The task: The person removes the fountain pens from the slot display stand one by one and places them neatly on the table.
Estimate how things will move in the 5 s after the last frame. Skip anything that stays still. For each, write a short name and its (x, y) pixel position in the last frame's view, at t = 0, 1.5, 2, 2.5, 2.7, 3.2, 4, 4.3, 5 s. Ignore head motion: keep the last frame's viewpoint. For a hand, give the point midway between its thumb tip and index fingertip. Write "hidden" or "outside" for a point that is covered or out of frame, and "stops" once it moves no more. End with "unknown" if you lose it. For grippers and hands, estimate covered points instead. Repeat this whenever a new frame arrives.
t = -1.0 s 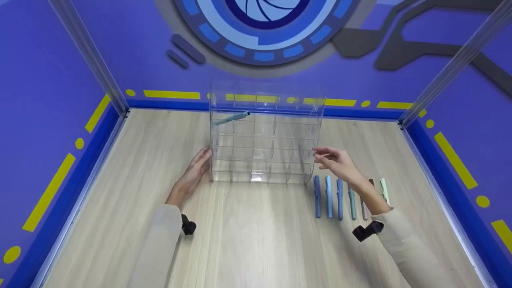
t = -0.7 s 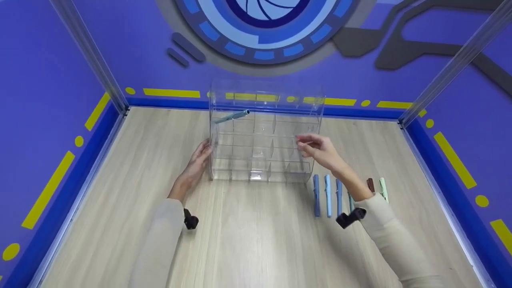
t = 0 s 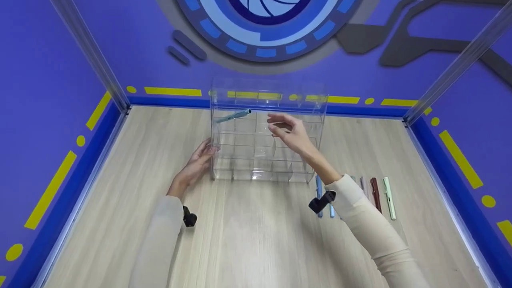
teal fountain pen: (234, 116) (234, 116) (241, 115) (251, 113) (256, 115) (267, 121) (288, 126) (292, 131) (306, 140)
right hand: (271, 125) (242, 118) (250, 117) (263, 113) (267, 111) (278, 116) (296, 118) (298, 121) (310, 133)

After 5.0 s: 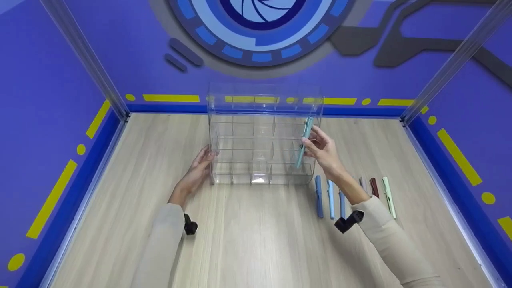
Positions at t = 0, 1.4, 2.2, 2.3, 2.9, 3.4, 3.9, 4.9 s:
teal fountain pen: (304, 142) (345, 164) (393, 181) (397, 182) (408, 193) (402, 199) stops
right hand: (307, 136) (349, 159) (394, 175) (399, 177) (405, 187) (403, 193) stops

